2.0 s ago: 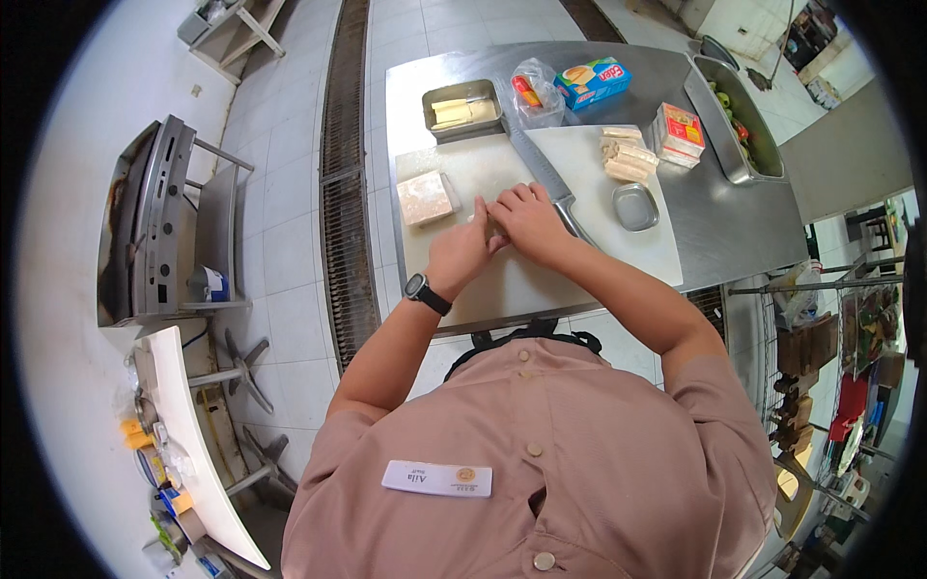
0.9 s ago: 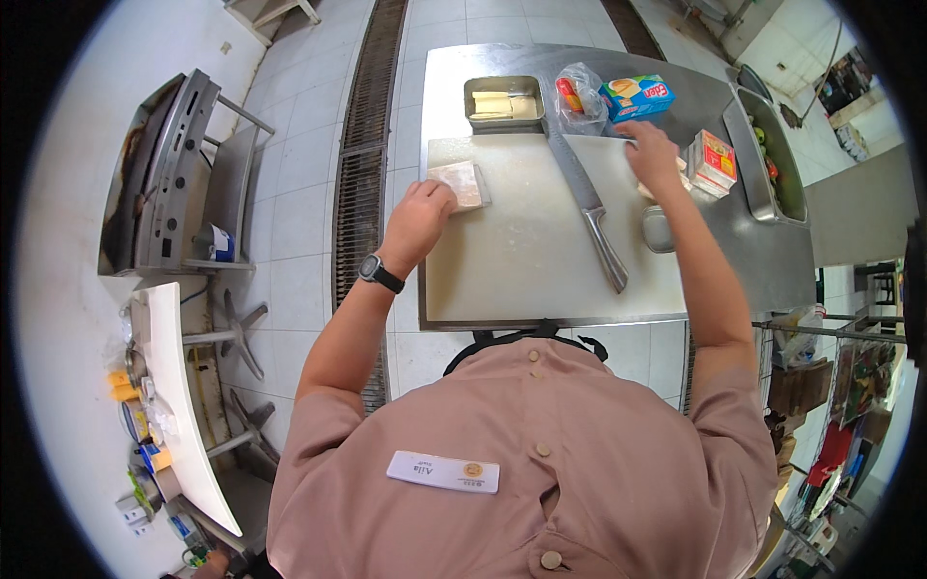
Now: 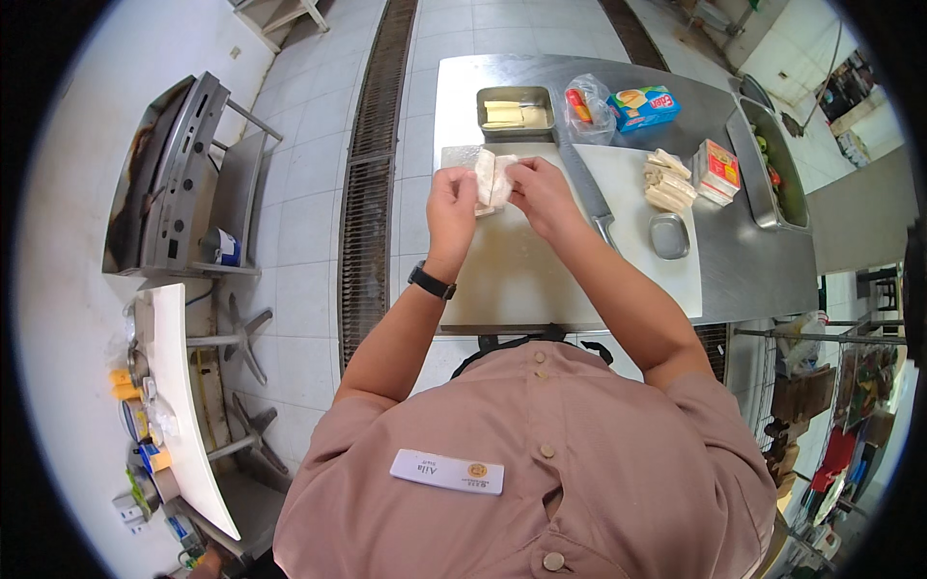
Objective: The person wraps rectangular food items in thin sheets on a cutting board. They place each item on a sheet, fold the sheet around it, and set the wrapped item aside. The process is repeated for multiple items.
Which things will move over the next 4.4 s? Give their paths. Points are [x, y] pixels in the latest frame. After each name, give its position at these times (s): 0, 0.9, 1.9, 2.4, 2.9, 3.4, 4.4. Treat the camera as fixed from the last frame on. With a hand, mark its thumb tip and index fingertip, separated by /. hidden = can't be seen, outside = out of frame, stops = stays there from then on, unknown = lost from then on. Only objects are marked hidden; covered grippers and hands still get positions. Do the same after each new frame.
thin spring roll wrapper: [494, 182] [525, 210] [549, 205] [555, 226] [545, 260] stops
thin spring roll wrapper: [487, 182] [521, 210] [515, 204] [482, 203] stops
left hand: [467, 172]/[467, 174] [524, 204]/[525, 201] [494, 196]/[495, 202] [522, 226]/[513, 196] [534, 280]/[535, 254] [521, 292]/[534, 259] [529, 287]/[534, 278]
right hand: [506, 165]/[510, 162] [537, 202]/[540, 196] [574, 194]/[565, 191] [576, 227]/[571, 205] [565, 213]/[561, 193] [497, 129]/[506, 123] [506, 122]/[514, 115]

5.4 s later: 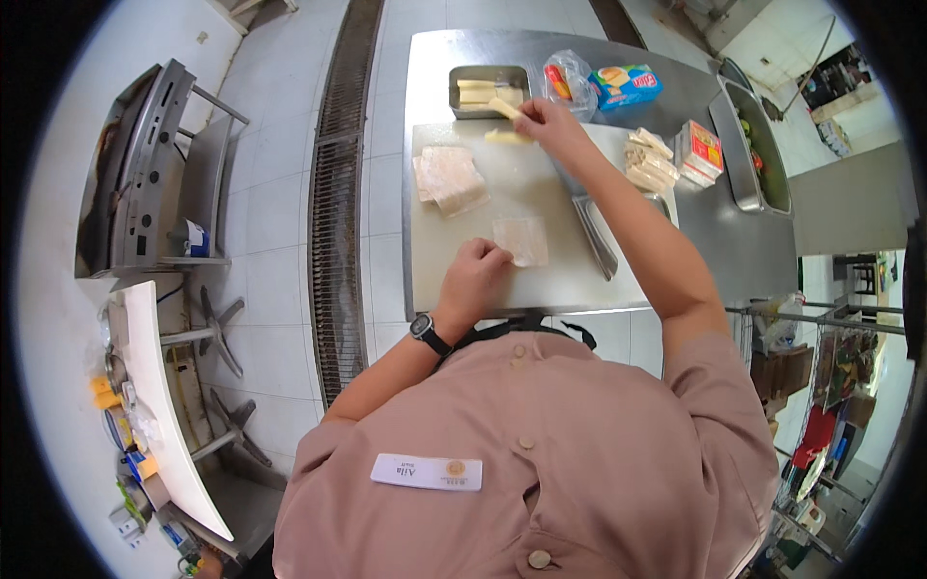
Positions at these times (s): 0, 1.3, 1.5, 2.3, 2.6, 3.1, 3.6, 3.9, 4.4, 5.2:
thin spring roll wrapper: [521, 242] [516, 227] [516, 227] [523, 231] [524, 228] [524, 237] [521, 236] [515, 236] [520, 236] [608, 167]
pale yellow cheese stick: [507, 109] [521, 235] [520, 236] [523, 235] hidden hidden hidden hidden hidden hidden
left hand: [504, 267]/[509, 259] [503, 246]/[503, 236] [502, 237]/[499, 229] [508, 243]/[511, 233] [508, 239]/[507, 227] [506, 251]/[504, 238] [523, 299]/[528, 245] [522, 300]/[524, 244] [522, 298]/[524, 239] [524, 259]/[502, 196]
right hand: [515, 127]/[518, 123] [536, 244]/[534, 223] [536, 245]/[536, 228] [538, 237]/[540, 228] [540, 230]/[542, 220] [546, 244]/[542, 229] [629, 229]/[641, 216] [548, 246]/[534, 226] [553, 249]/[545, 230] [532, 234]/[528, 216]

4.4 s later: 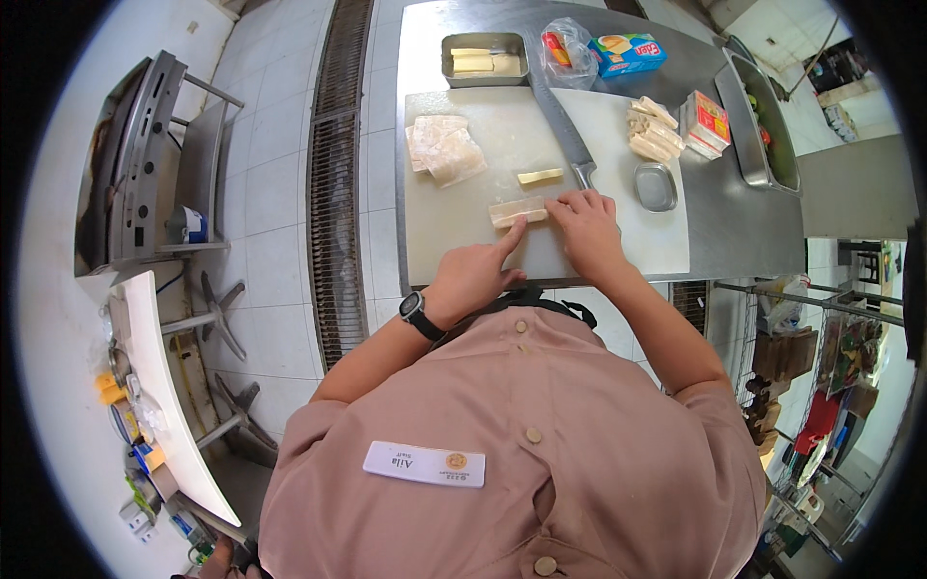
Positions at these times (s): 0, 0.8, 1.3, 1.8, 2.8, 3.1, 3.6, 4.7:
thin spring roll wrapper: [519, 213] [610, 142] [650, 113] hidden hidden hidden hidden hidden
thin spring roll wrapper: [453, 156] [453, 156] [453, 156] [465, 153] [508, 222] [501, 217] [501, 217] [503, 206]
pale yellow cheese stick: [540, 177] [540, 177] [540, 177] [538, 180] [533, 186] [536, 188] [500, 216] [503, 214]
left hand: [521, 278]/[523, 217] [523, 237]/[499, 171] [530, 188]/[530, 166] [459, 163]/[450, 144] [499, 230]/[500, 203] [486, 247]/[485, 208] [475, 248]/[484, 237] [492, 215]/[485, 204]
right hand: [553, 226]/[545, 207] [530, 211]/[527, 192] [664, 117]/[664, 109] [479, 140]/[486, 131] [550, 201]/[547, 183] [551, 196]/[552, 183] [521, 220]/[518, 208] [521, 213]/[518, 203]

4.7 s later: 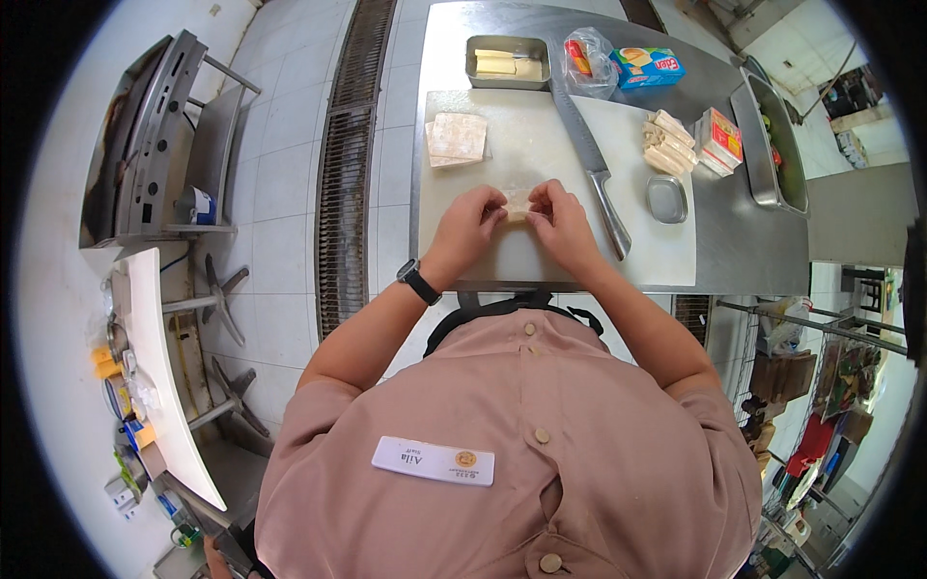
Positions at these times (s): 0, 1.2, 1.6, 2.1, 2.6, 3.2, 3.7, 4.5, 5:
thin spring roll wrapper: [517, 207] [522, 204] [523, 198] [521, 198] [510, 201] [608, 152] [666, 126] hidden hidden
left hand: [505, 215]/[499, 204] [505, 214]/[505, 205] [507, 211]/[506, 190] [518, 257]/[520, 206] [519, 254]/[516, 208] [519, 223]/[506, 167] [465, 166]/[469, 145] [460, 129]/[462, 129] [474, 136]/[479, 137]
right hand: [534, 215]/[532, 206] [539, 210]/[537, 203] [583, 193]/[584, 179] [605, 202]/[603, 181] [540, 215]/[528, 197] [525, 198]/[519, 179] [679, 136]/[682, 127] [487, 141]/[489, 133] [488, 133]/[487, 134]

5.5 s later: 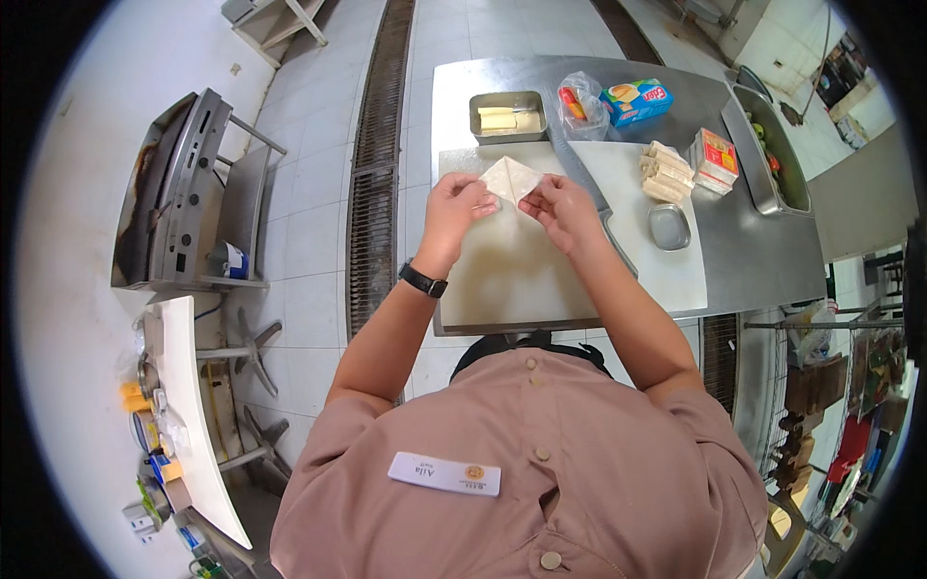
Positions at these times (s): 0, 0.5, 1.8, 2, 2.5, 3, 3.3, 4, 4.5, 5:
thin spring roll wrapper: [521, 181] [559, 185] [534, 250] [532, 246] [522, 242] stops
pale yellow cheese stick: hidden hidden hidden hidden hidden hidden hidden hidden [526, 130] [516, 239]
pale yellow cheese stick: hidden hidden hidden hidden hidden hidden hidden hidden [506, 125] [472, 232]
left hand: [481, 183]/[480, 183] [489, 186]/[481, 177] [513, 241]/[545, 236] [508, 239]/[535, 222] [504, 284]/[510, 260] [502, 282]/[506, 263] [505, 281]/[507, 262] [504, 280]/[504, 264] [494, 255]/[488, 240] [477, 239]/[472, 231]
right hand: [540, 179]/[532, 178] [572, 180]/[570, 165] [581, 229]/[574, 219] [536, 130]/[531, 125] [497, 124]/[512, 111] [508, 126]/[515, 112] [509, 134]/[516, 116] [489, 121]/[504, 107] [532, 121]/[530, 119] [524, 243]/[528, 233]

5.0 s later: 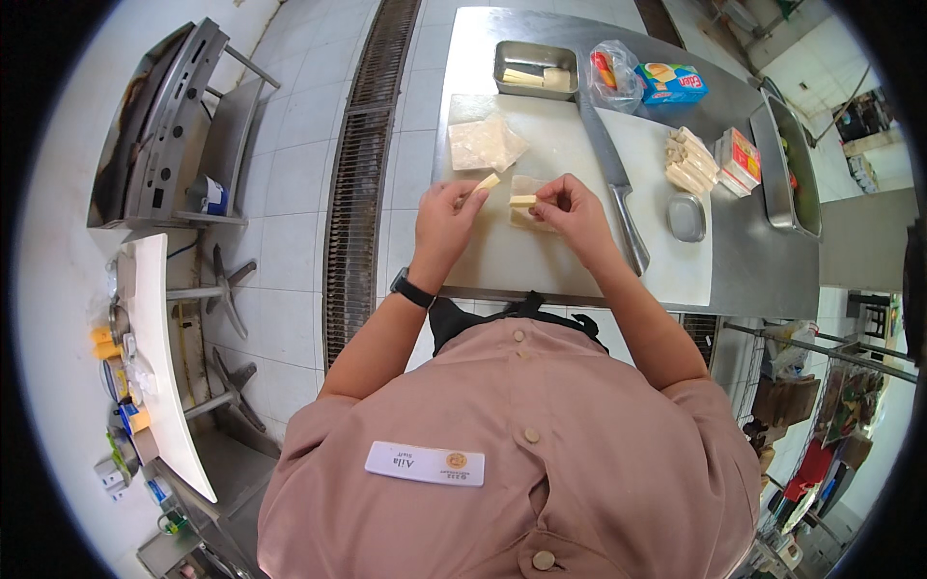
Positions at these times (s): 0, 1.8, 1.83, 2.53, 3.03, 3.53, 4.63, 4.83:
thin spring roll wrapper: [530, 206] [536, 205] [537, 203] [537, 191] [537, 191] [523, 188] [586, 151] [695, 150]
pale yellow cheese stick: [485, 185] [469, 210] stops
left hand: [482, 193]/[476, 184] [524, 227]/[533, 214] [523, 225]/[533, 211] [519, 202]/[517, 192] [533, 246]/[534, 200] [534, 256]/[532, 196] [518, 205]/[499, 174] [470, 181]/[461, 167]
right hand: [533, 205]/[539, 195] [550, 207]/[546, 198] [552, 205]/[547, 196] [558, 195]/[555, 188] [665, 220]/[682, 212] [547, 203]/[534, 185] [609, 169]/[600, 153] [711, 158]/[711, 145]

